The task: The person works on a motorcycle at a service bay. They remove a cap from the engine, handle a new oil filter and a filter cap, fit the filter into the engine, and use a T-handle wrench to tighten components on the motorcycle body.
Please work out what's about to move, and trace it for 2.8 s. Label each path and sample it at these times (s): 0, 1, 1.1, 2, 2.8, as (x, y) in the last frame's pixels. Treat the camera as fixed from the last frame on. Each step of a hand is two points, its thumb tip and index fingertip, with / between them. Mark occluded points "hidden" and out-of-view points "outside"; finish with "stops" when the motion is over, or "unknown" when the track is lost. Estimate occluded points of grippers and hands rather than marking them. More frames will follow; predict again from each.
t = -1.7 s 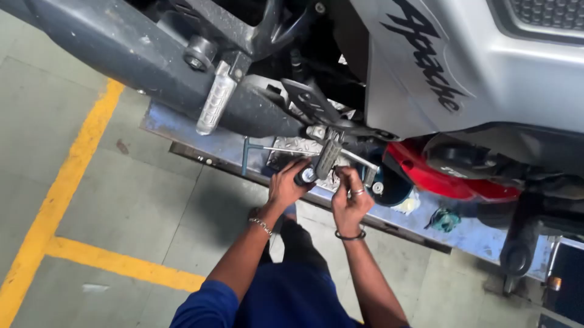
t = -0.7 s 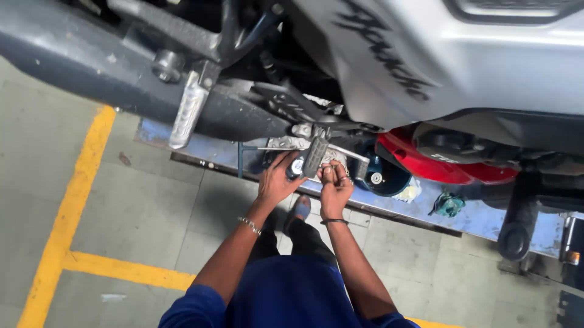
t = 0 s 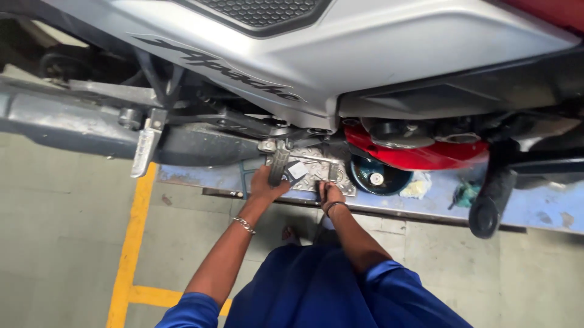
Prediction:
round bottle cap: hidden (280, 208) (299, 209) hidden (300, 158)
white and blue plastic filter wrapper: (416, 186) (416, 186) (416, 186) (416, 186) (402, 162)
left hand: (287, 182)/(276, 173) (277, 197)/(284, 203) (295, 197)/(303, 203) (246, 273)/(251, 283) (285, 287)/(287, 287)
right hand: (326, 183)/(327, 180) (332, 219)/(330, 208) (319, 221)/(324, 207) (339, 207)/(363, 193) (408, 157)/(413, 163)

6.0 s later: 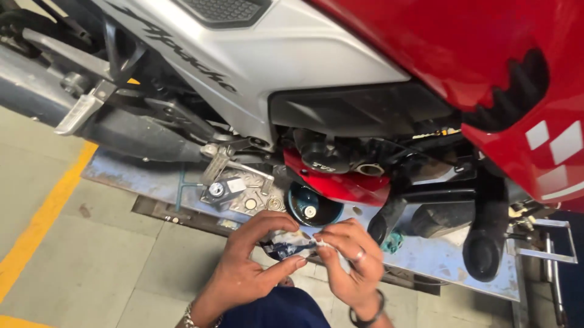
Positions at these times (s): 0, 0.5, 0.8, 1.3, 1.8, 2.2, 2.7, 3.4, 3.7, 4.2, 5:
white and blue plastic filter wrapper: (290, 245) (282, 254) (279, 258) (274, 262) (271, 273) (273, 267) (277, 255) (301, 255) (316, 250) (321, 253) (304, 273)

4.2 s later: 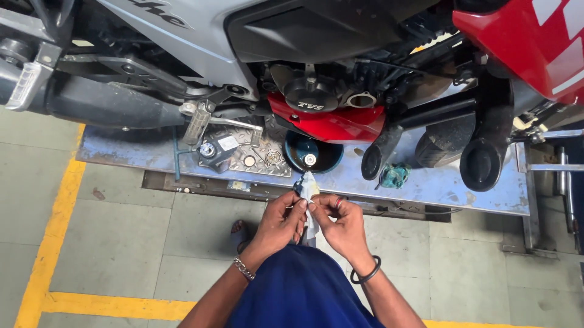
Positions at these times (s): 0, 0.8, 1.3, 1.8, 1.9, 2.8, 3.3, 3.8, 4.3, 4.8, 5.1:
white and blue plastic filter wrapper: (308, 202) (320, 198) (296, 196) (274, 194) (277, 205) (253, 204) (241, 204) (241, 209) (241, 201) (231, 208) (212, 231)
orange pleated oil filter: hidden (308, 210) hidden hidden hidden (244, 210) (219, 203) (228, 206) (235, 207) (230, 210) (227, 206)
left hand: (305, 203)/(305, 211) (289, 198)/(304, 204) unknown
right hand: (312, 206)/(311, 203) (331, 205)/(334, 203) unknown

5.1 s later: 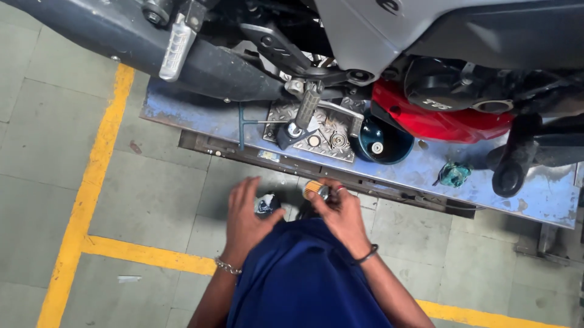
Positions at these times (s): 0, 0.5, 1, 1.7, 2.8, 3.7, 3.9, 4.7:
grey engine oil bottle: (296, 133) (296, 133) (304, 126) (308, 165) (280, 196) (265, 220) (264, 236) (251, 263)
white and blue plastic filter wrapper: (266, 205) (230, 157) stops
orange pleated oil filter: (317, 190) (275, 190) (288, 184) (290, 189) (268, 203) (271, 216) (269, 217) (273, 220)
left hand: (279, 205)/(258, 178) (278, 195)/(277, 178) (302, 191)/(288, 174) (304, 191)/(285, 176) (279, 222)/(259, 193) (295, 227)/(253, 212) (293, 229)/(250, 212) (297, 233)/(252, 213)
right hand: (311, 194)/(319, 183) (318, 156)/(328, 133) (320, 132)/(308, 114) (304, 175)/(326, 151) (303, 193)/(321, 163) (324, 182)/(342, 160) (329, 183)/(348, 162) (336, 181)/(354, 166)

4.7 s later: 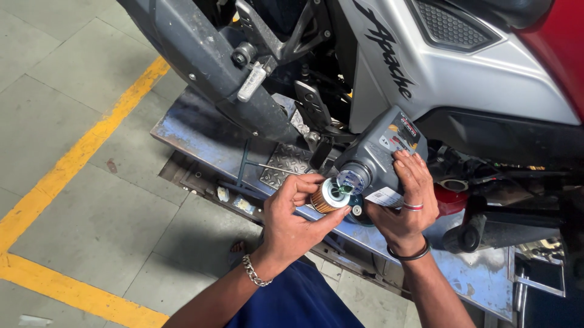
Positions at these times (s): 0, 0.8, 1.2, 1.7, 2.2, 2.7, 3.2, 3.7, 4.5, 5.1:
grey engine oil bottle: (382, 158) (395, 161) (379, 169) (330, 197) (309, 195) (309, 173) (309, 170) (311, 184) stops
orange pleated oil filter: (330, 196) (346, 201) (344, 190) (298, 161) (279, 170) (296, 166) (324, 171) (367, 179) (498, 233) (500, 213)
left hand: (345, 209)/(316, 188) (355, 211)/(326, 189) (352, 208)/(323, 187) (309, 204)/(288, 185) (285, 221)/(265, 204) (301, 212)/(281, 198) (316, 212)/(298, 197) (339, 213)/(327, 190) (460, 248)/(468, 218) (392, 216)/(395, 200)
right hand: (371, 182)/(397, 162) (382, 185)/(408, 165) (367, 187)/(398, 162) (325, 212)/(348, 190) (299, 201)/(318, 189) (303, 178)/(320, 170) (303, 179)/(323, 168) (320, 207)/(320, 204) (439, 243)/(427, 225) (448, 217)/(451, 220)

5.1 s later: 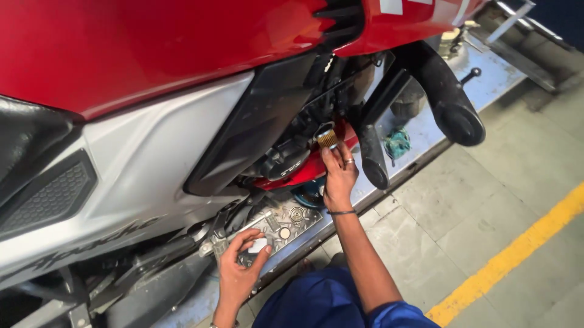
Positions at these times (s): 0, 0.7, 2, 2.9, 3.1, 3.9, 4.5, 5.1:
orange pleated oil filter: (327, 138) hidden (319, 124) stops
round metal oil filter cover: (297, 215) (297, 215) (311, 218) (323, 196) (319, 194) (322, 198) (327, 196) (326, 183)
left hand: (269, 248)/(258, 230) (234, 232)/(229, 227) (244, 275)/(252, 274) (219, 207)/(245, 163) (276, 207)/(272, 191) (298, 218)/(290, 195) (317, 199)/(316, 191) (316, 185)/(316, 180)
right hand: (326, 151)/(337, 139) (321, 132)/(322, 131) (311, 220)/(315, 213) (328, 206)/(336, 197) (322, 205)/(333, 191) (333, 199)/(324, 194) (346, 201)/(324, 210) (338, 189)/(328, 192)

